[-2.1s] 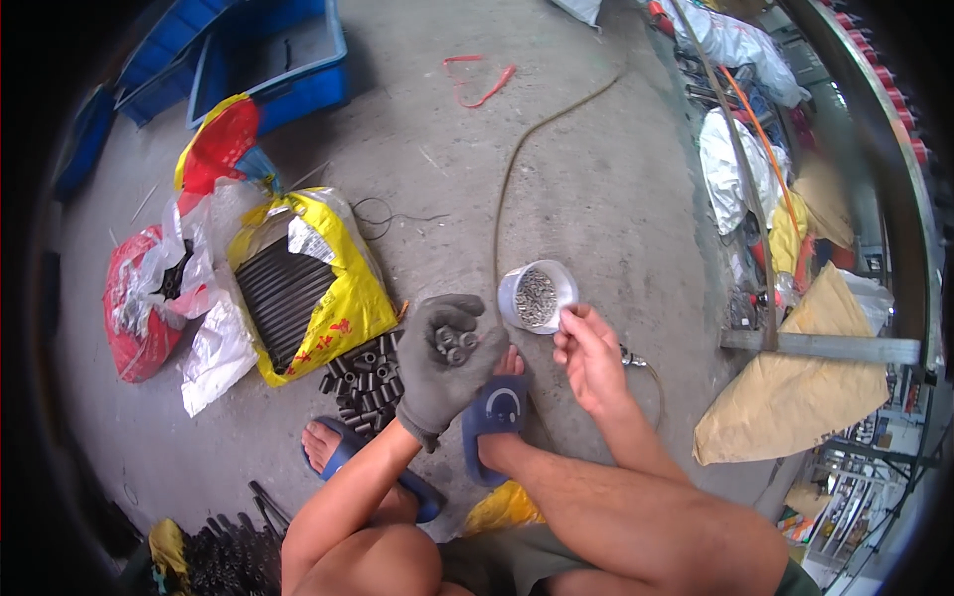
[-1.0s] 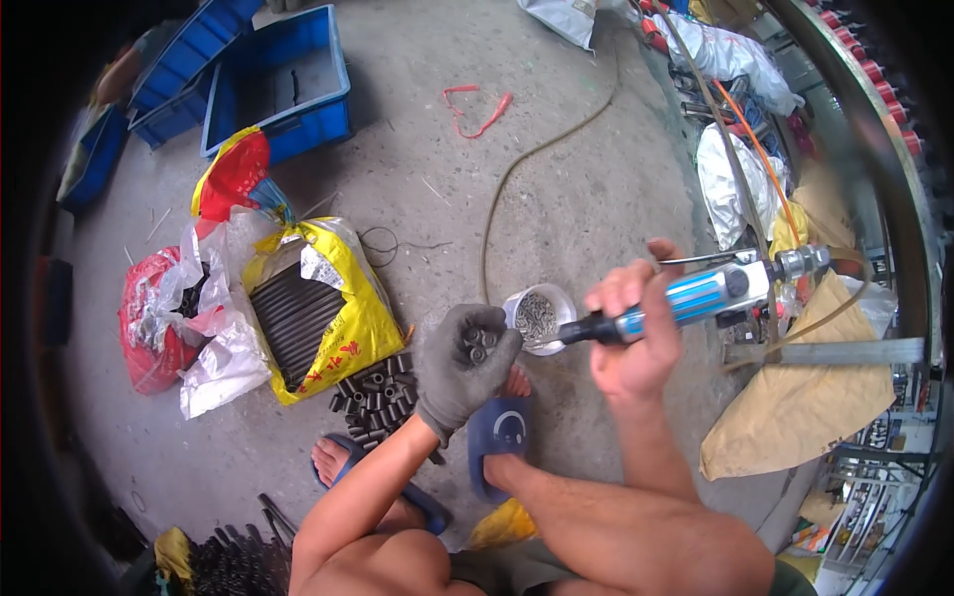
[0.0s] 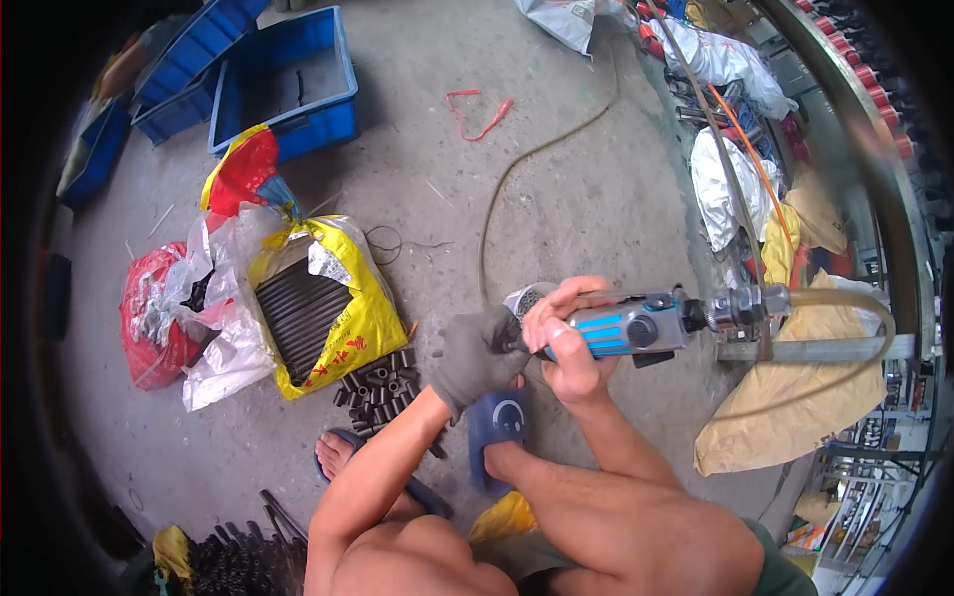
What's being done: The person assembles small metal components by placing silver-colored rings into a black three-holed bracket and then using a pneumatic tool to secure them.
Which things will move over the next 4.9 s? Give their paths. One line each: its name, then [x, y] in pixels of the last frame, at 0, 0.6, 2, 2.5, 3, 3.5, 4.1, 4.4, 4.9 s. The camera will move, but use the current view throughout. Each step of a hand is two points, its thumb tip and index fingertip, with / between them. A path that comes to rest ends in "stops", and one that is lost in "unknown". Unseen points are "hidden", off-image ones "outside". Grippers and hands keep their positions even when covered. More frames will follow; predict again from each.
blue and silver pneumatic screwdriver: [619, 329] [637, 331] [657, 343] [669, 330] [587, 352] [572, 377] [547, 418] [579, 381] [590, 345]
bundle of black rods: [504, 337] [495, 347] hidden hidden [258, 435] outside hidden hidden hidden
left hand: [525, 337]/[509, 337] [525, 352]/[511, 358] [541, 351]/[546, 336] [548, 366]/[535, 359] [292, 432]/[288, 450] outside [234, 567]/[210, 569] [228, 505]/[196, 498] [320, 274]/[305, 238]
right hand: [547, 325]/[557, 298] [552, 322]/[557, 280] [635, 529]/[614, 520] [604, 436]/[582, 412] [543, 338]/[538, 337] [433, 495]/[435, 496] [486, 489]/[487, 490] [591, 439]/[582, 439] [470, 356]/[477, 351]

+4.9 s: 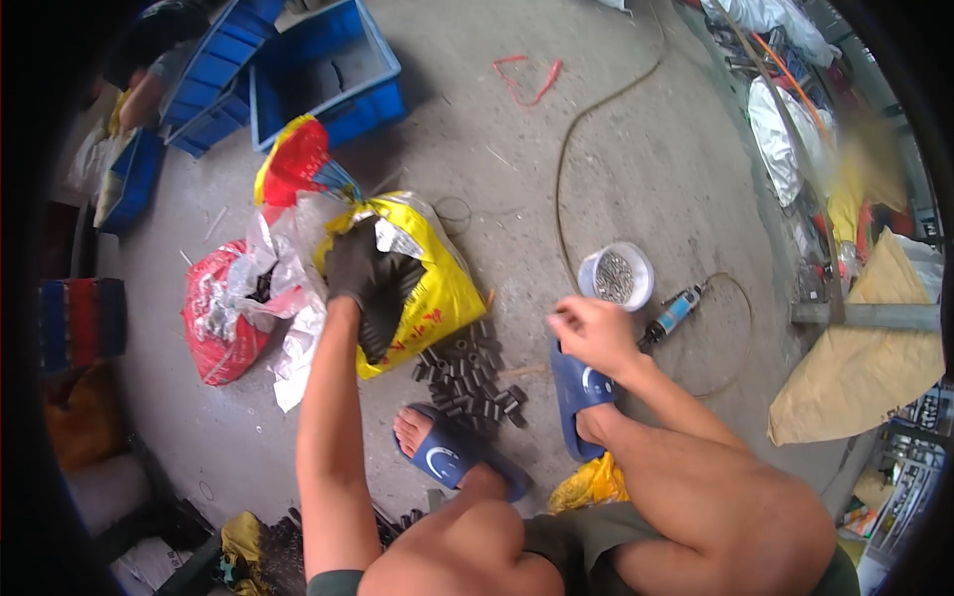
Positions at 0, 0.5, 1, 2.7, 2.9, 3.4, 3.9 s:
bundle of black rods: hidden [361, 255] [354, 297] [531, 324] [533, 330] [539, 325] [525, 318]
left hand: [390, 250]/[371, 216] [383, 252]/[369, 231] [360, 285]/[374, 285] [545, 323]/[542, 295] [549, 330]/[549, 304] [556, 330]/[561, 303] [542, 329]/[544, 306]
right hand: [552, 321]/[559, 315] [482, 349]/[477, 330] [521, 353]/[522, 334] [564, 312]/[568, 288] [578, 322]/[576, 298] [573, 333]/[573, 312] [557, 324]/[558, 304]

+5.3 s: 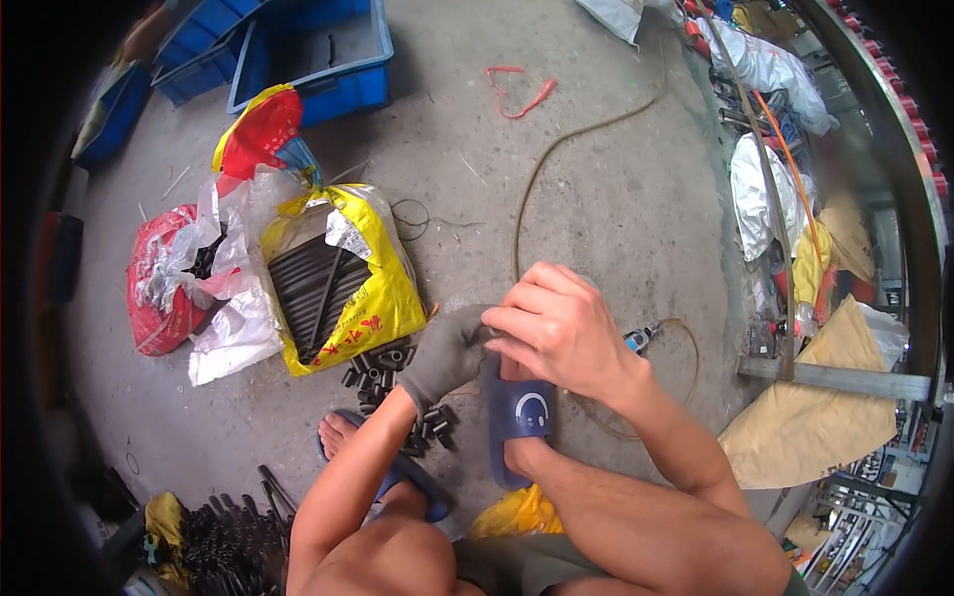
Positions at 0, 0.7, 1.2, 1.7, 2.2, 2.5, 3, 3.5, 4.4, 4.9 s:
bundle of black rods: [483, 334] [461, 316] [488, 342] [498, 328] [508, 339] [514, 340] [509, 347] [475, 343] [499, 347] [497, 349]
left hand: [485, 347]/[499, 321] [503, 332]/[460, 243] [521, 330]/[502, 327] [538, 322]/[513, 320] [547, 358]/[541, 291] [544, 366]/[543, 300] [544, 358]/[538, 299] [509, 328]/[493, 298] [534, 333]/[515, 340] [537, 334]/[515, 339]
right hand: [504, 341]/[498, 323] [493, 326]/[493, 288] [556, 334]/[551, 323] [587, 300]/[577, 298] [532, 344]/[530, 334] [529, 332]/[530, 319] [510, 328]/[519, 323] [548, 328]/[545, 315] [559, 319]/[564, 313] [564, 328]/[557, 320]

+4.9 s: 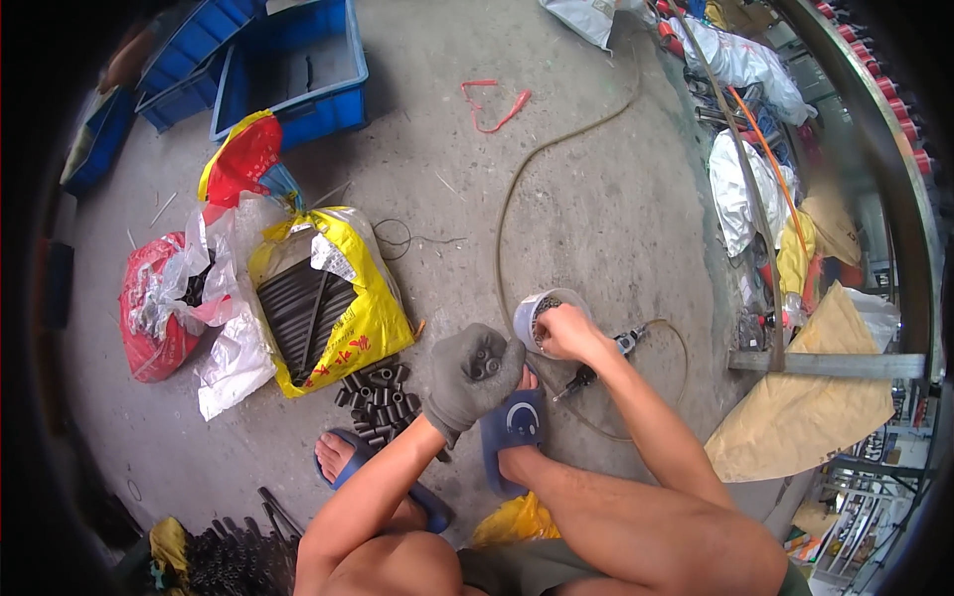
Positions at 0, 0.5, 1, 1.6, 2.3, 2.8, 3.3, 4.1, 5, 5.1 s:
blue and silver pneumatic screwdriver: [599, 362] [599, 362] [599, 362] [633, 349] [751, 337] [717, 442] [710, 353] [714, 336] [687, 363] [680, 348]
bundle of black rods: [483, 362] [495, 348] [488, 359] [480, 359] [511, 347] [520, 338] [512, 336] [496, 358] [357, 423] [340, 430]
left hand: [520, 345]/[500, 351] [530, 366]/[521, 327] [521, 359]/[507, 333] [521, 347]/[501, 354] [548, 352]/[541, 338] [539, 350]/[538, 342] [542, 347]/[532, 337] [543, 360]/[517, 357] [573, 360]/[579, 331] [566, 347]/[569, 325]
right hand: [549, 337]/[542, 330] [501, 364]/[503, 353] [602, 336]/[606, 329] [621, 336]/[597, 330] [585, 309]/[602, 258] [561, 315]/[572, 285] [555, 309]/[566, 269] [552, 330]/[561, 301] [550, 358]/[561, 332] [542, 348]/[554, 323]

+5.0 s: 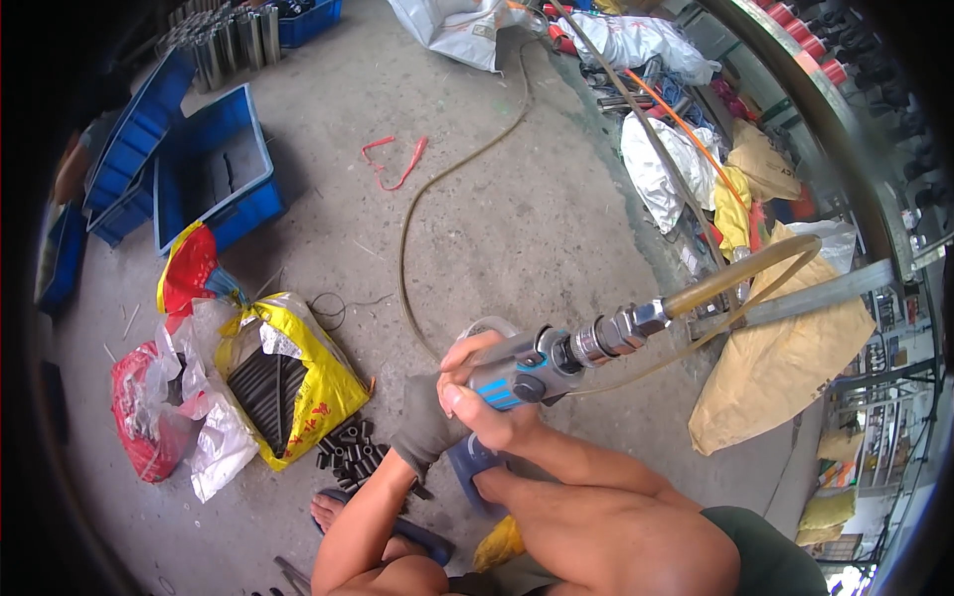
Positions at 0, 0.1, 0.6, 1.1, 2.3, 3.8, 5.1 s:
blue and silver pneumatic screwdriver: [517, 374] [506, 364] [374, 580] hidden [509, 375] stops
bundle of black rods: [315, 478] [304, 487] [252, 524] outside hidden hidden hidden
bundle of black rods: hidden hidden hidden hidden hidden [244, 400] [401, 410]
handful of short black sleeves: hidden hidden hidden hidden hidden [388, 392] [433, 395]
left hand: [490, 384]/[492, 354] [481, 373]/[482, 351] [264, 520]/[259, 522] outside [272, 349]/[257, 319] [253, 392]/[259, 400] [412, 408]/[410, 381]
right hand: [443, 391]/[447, 366] [432, 384]/[437, 360] [323, 531]/[284, 486] unknown

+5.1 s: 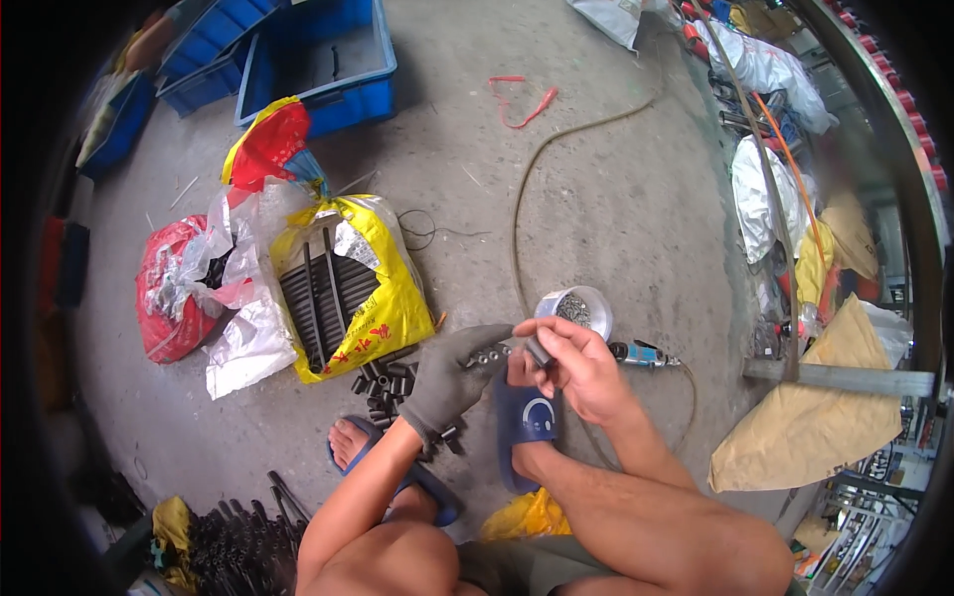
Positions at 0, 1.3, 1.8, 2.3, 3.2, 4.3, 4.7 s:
bundle of black rods: [486, 356] [502, 349] [492, 339] [474, 297] [519, 320] hidden hidden
handful of short black sleeves: [538, 352] [548, 327] [513, 339] [489, 285] [539, 318] hidden hidden
short black sleeve: hidden hidden hidden [447, 427] [526, 387] hidden hidden
left hand: [499, 357]/[506, 328] [512, 355]/[515, 331] [509, 352]/[510, 329] [496, 316]/[500, 292] [515, 339]/[522, 312] [468, 333]/[474, 331] [459, 327]/[466, 322]
right hand: [542, 330]/[521, 334] [534, 338]/[535, 310] [510, 353]/[515, 329] [458, 431]/[455, 412] [528, 401]/[534, 355] [475, 338]/[474, 311] [450, 335]/[462, 312]

